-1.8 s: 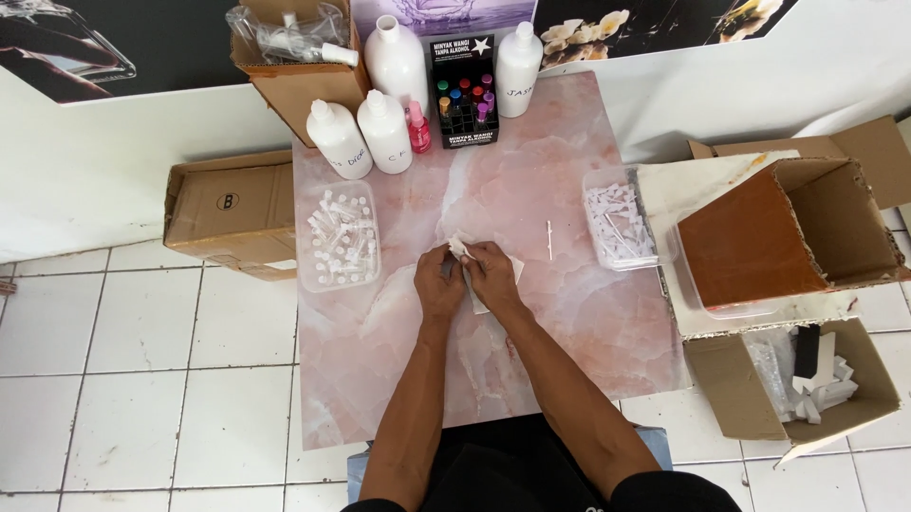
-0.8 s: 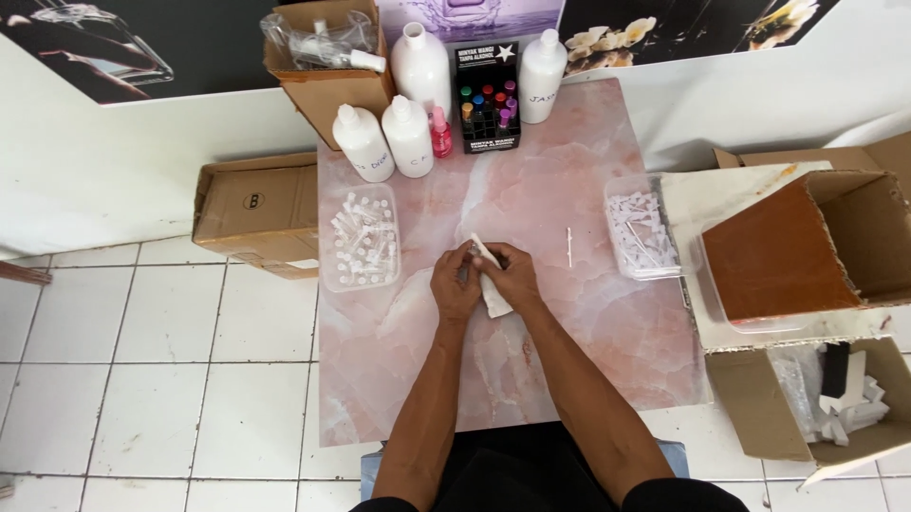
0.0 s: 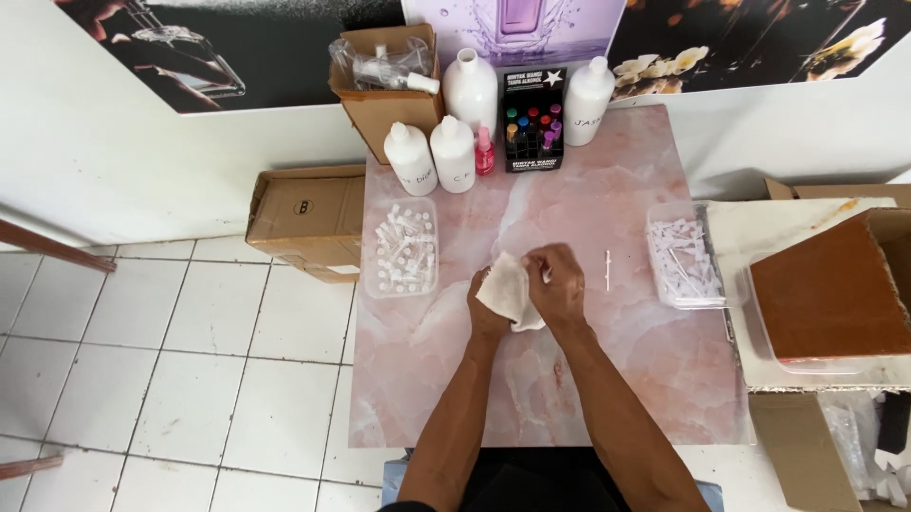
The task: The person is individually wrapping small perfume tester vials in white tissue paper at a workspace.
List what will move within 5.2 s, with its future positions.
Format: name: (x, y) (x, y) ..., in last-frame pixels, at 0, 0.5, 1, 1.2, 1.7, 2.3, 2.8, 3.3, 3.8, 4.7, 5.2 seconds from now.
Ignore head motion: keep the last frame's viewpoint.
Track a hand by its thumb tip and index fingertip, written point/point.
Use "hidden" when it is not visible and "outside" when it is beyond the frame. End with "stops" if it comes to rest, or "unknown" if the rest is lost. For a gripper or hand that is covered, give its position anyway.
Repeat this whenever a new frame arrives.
white tissue: (508, 292) (511, 287) (511, 285) (512, 284) (524, 281) (527, 278) (530, 282) (548, 265) (526, 298) (526, 295) (535, 298)
left hand: (516, 287)/(507, 287) (515, 280)/(516, 277) (511, 274)/(511, 266) (516, 275)/(519, 265) (514, 266)/(514, 251) (515, 263)/(517, 255) (509, 258)/(511, 258) (510, 256)/(513, 261) (514, 262)/(519, 266) (511, 265)/(517, 255) (529, 279)/(526, 266)
right hand: (525, 256)/(527, 257) (514, 267)/(524, 265) (513, 265)/(517, 268) (520, 261)/(515, 260) (523, 261)/(516, 254) (523, 270)/(519, 255) (539, 256)/(536, 252) (574, 252)/(560, 256) (520, 273)/(520, 262) (518, 276)/(521, 273) (527, 267)/(526, 260)

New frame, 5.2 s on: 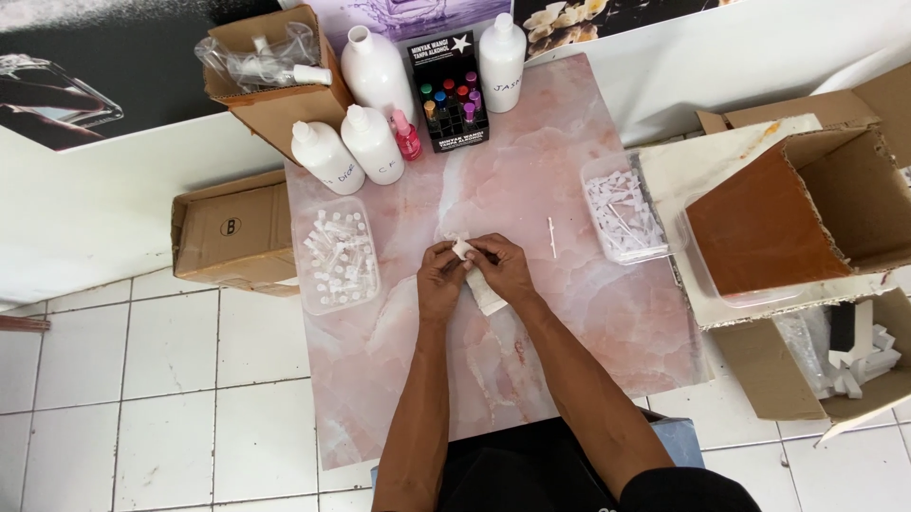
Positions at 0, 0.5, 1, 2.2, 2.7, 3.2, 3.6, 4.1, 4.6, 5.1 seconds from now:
white tissue: (480, 280) (469, 249) (481, 250) (463, 252) (462, 262) (511, 237) (493, 248) (469, 239) (478, 239) (481, 254)
small clear perfume vial: hidden (462, 256) (456, 254) hidden hidden (445, 248) (451, 247) hidden hidden hidden
left hand: (470, 262)/(465, 249) (465, 253)/(455, 241) (462, 252)/(456, 242) (468, 255)/(465, 255) (444, 253)/(444, 241) (452, 248)/(444, 243) (460, 250)/(454, 245) (456, 255)/(459, 239) (451, 253)/(454, 244) (458, 261)/(456, 241)
right hand: (466, 250)/(464, 243) (472, 247)/(471, 231) (498, 230)/(484, 247) (467, 259)/(468, 230) (452, 265)/(453, 251) (535, 224)/(524, 219) (498, 244)/(492, 231) (463, 250)/(457, 239) (462, 262)/(453, 242) (468, 254)/(467, 269)

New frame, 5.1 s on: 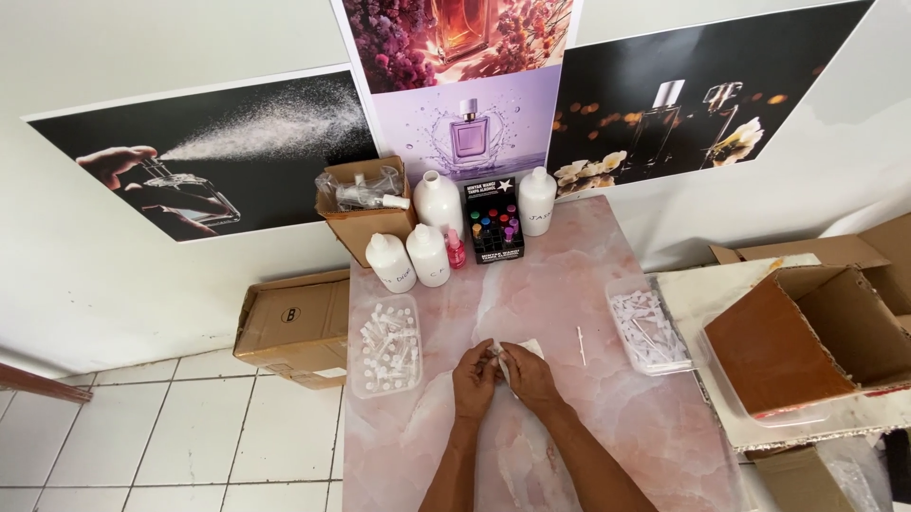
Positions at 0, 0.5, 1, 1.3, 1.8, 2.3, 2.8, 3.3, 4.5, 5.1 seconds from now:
left hand: (494, 359)/(493, 340) (495, 356)/(495, 346) (500, 363)/(498, 353) (499, 357)/(499, 349) (500, 363)/(504, 355) (499, 362)/(498, 355) (493, 357)/(500, 355) (496, 359)/(498, 354) (498, 351)/(498, 349) (477, 348)/(483, 341)
right hand: (504, 352)/(502, 367) (505, 365)/(496, 350) (503, 363)/(501, 345) (507, 368)/(508, 352) (511, 368)/(502, 353) (507, 359)/(502, 349) (510, 366)/(499, 361) (502, 369)/(502, 354) (504, 361)/(504, 342) (529, 347)/(518, 351)

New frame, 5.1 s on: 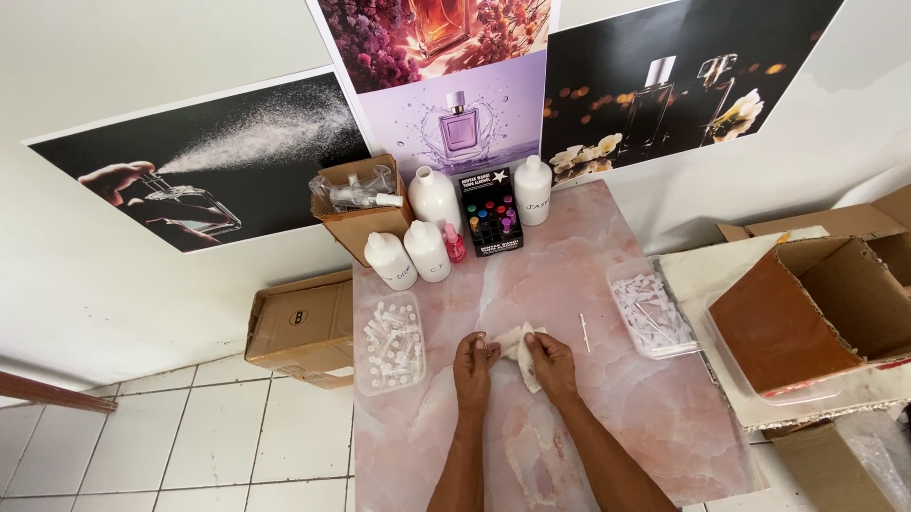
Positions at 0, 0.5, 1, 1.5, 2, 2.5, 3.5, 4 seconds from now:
white tissue: (522, 351) (510, 363) (513, 367) (515, 365) stops
left hand: (478, 341)/(484, 333) (499, 348)/(492, 339) (500, 352)/(502, 340) (494, 342)/(504, 345) (496, 343)/(505, 346) (497, 348)/(501, 343) (504, 352)/(502, 337) (494, 352)/(500, 339)
right hand: (531, 337)/(521, 342) (526, 334)/(504, 338) (512, 346)/(510, 341) (515, 342)/(513, 337) (507, 350)/(506, 340) (512, 347)/(508, 346) (519, 340)/(516, 338) (516, 341)/(513, 340)

